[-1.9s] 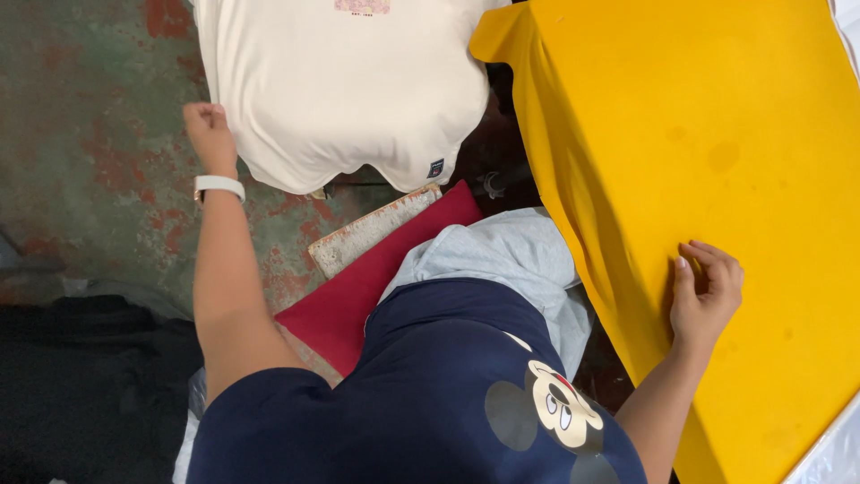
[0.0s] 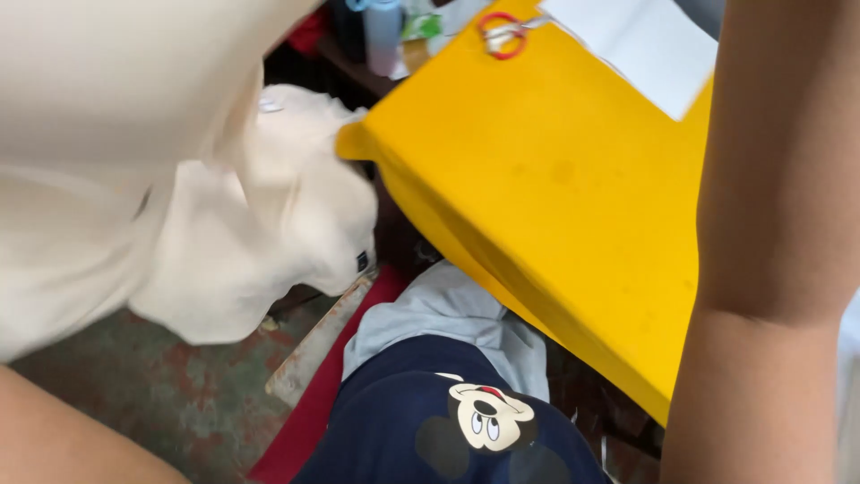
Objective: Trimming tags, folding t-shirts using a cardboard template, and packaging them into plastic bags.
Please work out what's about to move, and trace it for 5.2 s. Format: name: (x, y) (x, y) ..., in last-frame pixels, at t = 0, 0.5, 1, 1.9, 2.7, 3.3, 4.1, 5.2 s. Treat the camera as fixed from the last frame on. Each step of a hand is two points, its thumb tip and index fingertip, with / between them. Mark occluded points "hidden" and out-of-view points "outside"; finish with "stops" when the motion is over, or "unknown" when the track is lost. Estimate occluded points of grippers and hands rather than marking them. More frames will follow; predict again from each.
cream t-shirt: hidden (603, 189) (600, 214) (636, 194) (625, 215) (617, 211) (619, 199) (624, 204)
red-handled scissors: (511, 32) (511, 32) (511, 32) (511, 32) (511, 32) (511, 32) (511, 32) (474, 52)

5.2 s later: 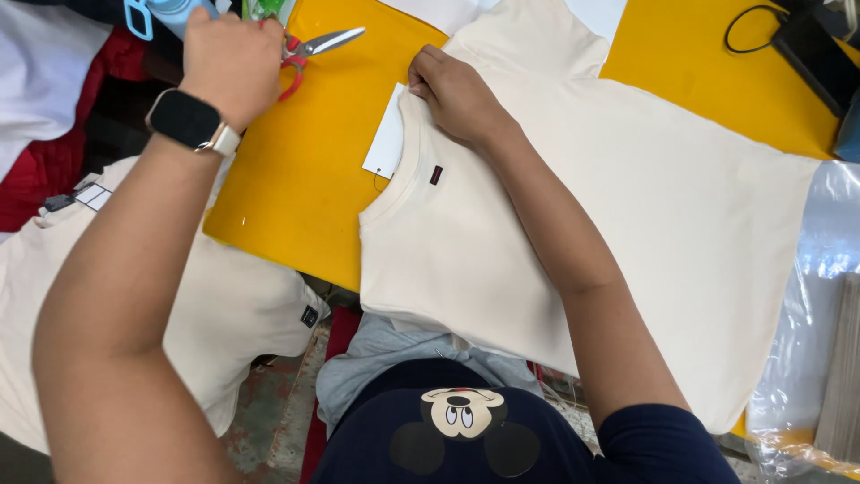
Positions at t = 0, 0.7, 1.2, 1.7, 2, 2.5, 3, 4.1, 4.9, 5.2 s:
cream t-shirt: (578, 222) (580, 223) (561, 230) (566, 219) (571, 222) (567, 229) (572, 229) (566, 251) stops
red-handled scissors: (298, 54) (347, 70) (326, 55) stops
grey cardboard template sheet: hidden hidden hidden hidden hidden hidden hidden (720, 263) (467, 190) (449, 198)
left hand: (267, 57)/(263, 45) (342, 85)/(315, 71) (408, 69)/(398, 74) (417, 70)/(400, 52) (408, 77)/(388, 69) (391, 99)/(395, 56) (412, 112)/(417, 108) (456, 330)/(465, 281) (398, 221)/(386, 195) (357, 240)/(339, 213)
right hand: (421, 84)/(420, 89) (426, 72)/(424, 71) (464, 141)/(464, 148) (446, 77)/(423, 57) (454, 86)/(422, 56) (445, 80)/(424, 55) (588, 419)/(568, 388) (699, 365)/(691, 366) (494, 159)/(504, 111) (483, 186)/(486, 124)

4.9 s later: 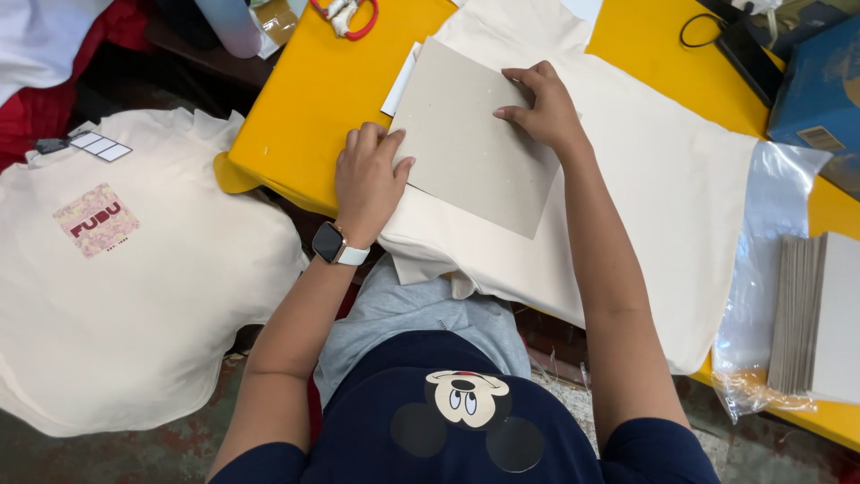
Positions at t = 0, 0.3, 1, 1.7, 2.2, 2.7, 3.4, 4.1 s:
cream t-shirt: (558, 195) (558, 195) (560, 193) (582, 162) (575, 165) (574, 172) (569, 165) (579, 149)
grey cardboard template sheet: (473, 137) (460, 137) (461, 133) (493, 114) (491, 106) stops
left hand: (410, 161)/(401, 135) (381, 159)/(365, 135) (429, 290)/(425, 255) (480, 81)/(467, 108) (470, 91)/(448, 102) (474, 87)/(449, 102) (480, 87)/(448, 97) (472, 85)/(448, 101)
right hand: (496, 113)/(505, 72) (492, 123)/(496, 69) (459, 197)/(438, 153) (467, 176)/(473, 115) (562, 206)/(544, 192) (689, 317)/(682, 307) (731, 245)/(737, 256) (647, 106)/(649, 108)

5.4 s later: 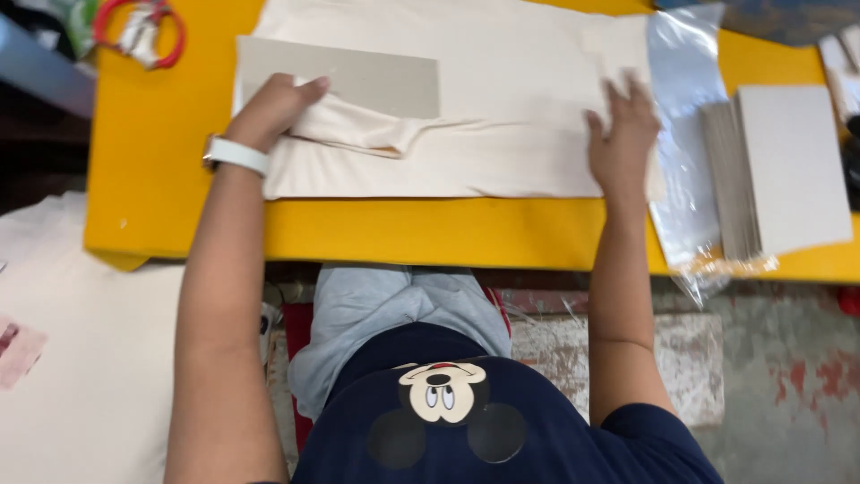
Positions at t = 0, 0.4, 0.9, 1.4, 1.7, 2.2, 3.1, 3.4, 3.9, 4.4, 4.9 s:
cream t-shirt: (450, 108) (459, 114) (450, 117) (462, 123) (450, 108) (447, 114) (465, 133) (466, 123) (456, 127) (459, 126) (464, 130)
left hand: (327, 81)/(312, 101) (329, 86)/(308, 102) (226, 99)/(199, 93) (209, 180)/(186, 176) (317, 99)/(294, 63) (322, 113)/(295, 71) (224, 22)/(201, 10) (367, 93)/(325, 41) (367, 89)/(329, 41) (340, 86)/(329, 47) (309, 104)/(334, 90)
right hand: (592, 114)/(607, 81) (406, 182)/(396, 168) (328, 136)/(315, 135) (332, 136)/(317, 135) (333, 136)/(325, 140) outside (348, 186)/(336, 185) (376, 238)/(348, 238) (654, 37)/(648, 26) (626, 114)/(627, 76) (418, 160)/(419, 157)

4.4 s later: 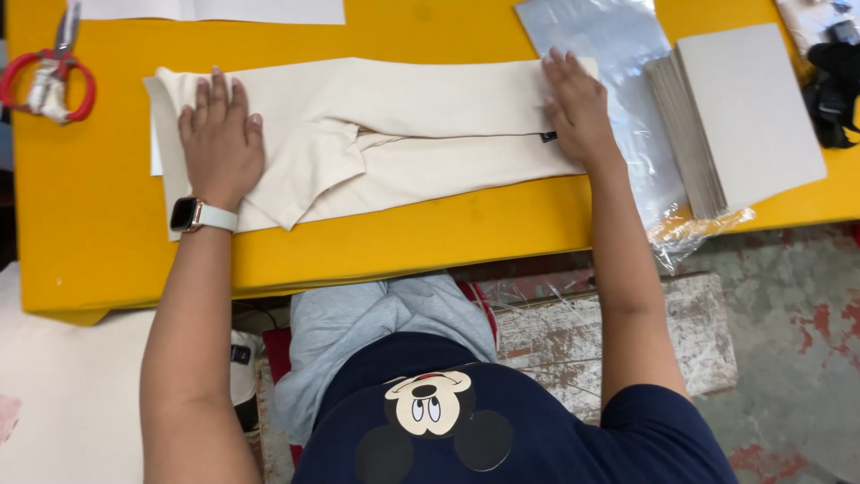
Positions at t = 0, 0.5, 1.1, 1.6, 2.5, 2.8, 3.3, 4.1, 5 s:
cream t-shirt: (383, 137) (386, 141) (382, 137) (387, 141) (398, 138) (398, 137) (396, 138) (390, 137) (404, 131)
left hand: (254, 119)/(237, 82) (228, 142)/(249, 124) (239, 134)/(246, 125) (217, 124)/(225, 134) (160, 84)/(170, 83) (161, 79)/(145, 80) (157, 87)/(159, 84) (174, 105)/(164, 81) (176, 80)/(151, 74)
right hand: (550, 96)/(544, 57) (339, 181)/(340, 178) (327, 94)/(335, 84) (249, 175)/(229, 134) (250, 172)/(228, 133) (250, 173)/(250, 140) (250, 171)/(236, 136) (246, 170)/(214, 142) (236, 173)/(208, 161)

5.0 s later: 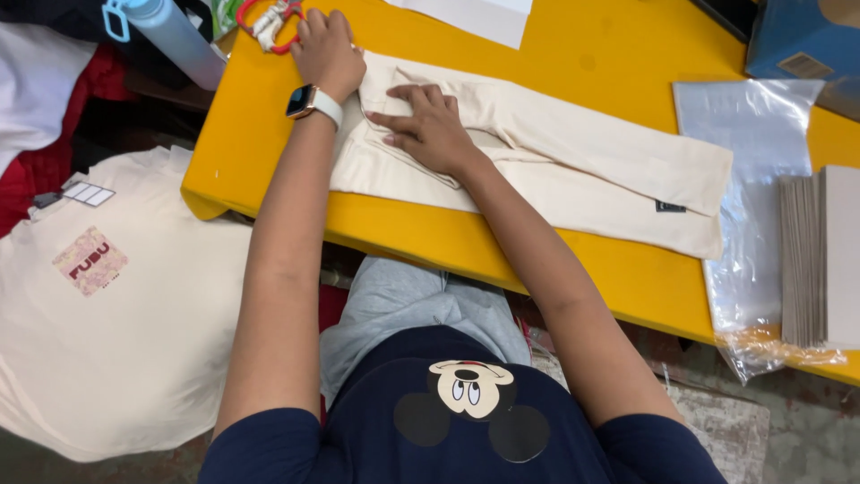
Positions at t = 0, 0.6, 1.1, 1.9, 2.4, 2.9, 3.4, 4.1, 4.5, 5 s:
cream t-shirt: (531, 155) (508, 157) (492, 154) (347, 119) (401, 125) (510, 167) (504, 162) (509, 159) (505, 161) (511, 153)
left hand: (358, 44)/(344, 33) (423, 123)/(412, 84) (405, 117)/(392, 78) (374, 114)/(366, 78) (372, 111)/(375, 91) (444, 109)/(445, 106) (460, 76)/(447, 76) (456, 105)/(447, 91) (463, 85)/(452, 65) (462, 89)/(445, 79)
right hand: (384, 136)/(366, 118) (568, 137)/(562, 110) (719, 192)/(719, 206) outside (527, 131)/(531, 128) (607, 153)/(600, 150) (575, 102)/(582, 104) (590, 120)/(585, 111) (574, 106)/(580, 107) (582, 109)/(584, 111)

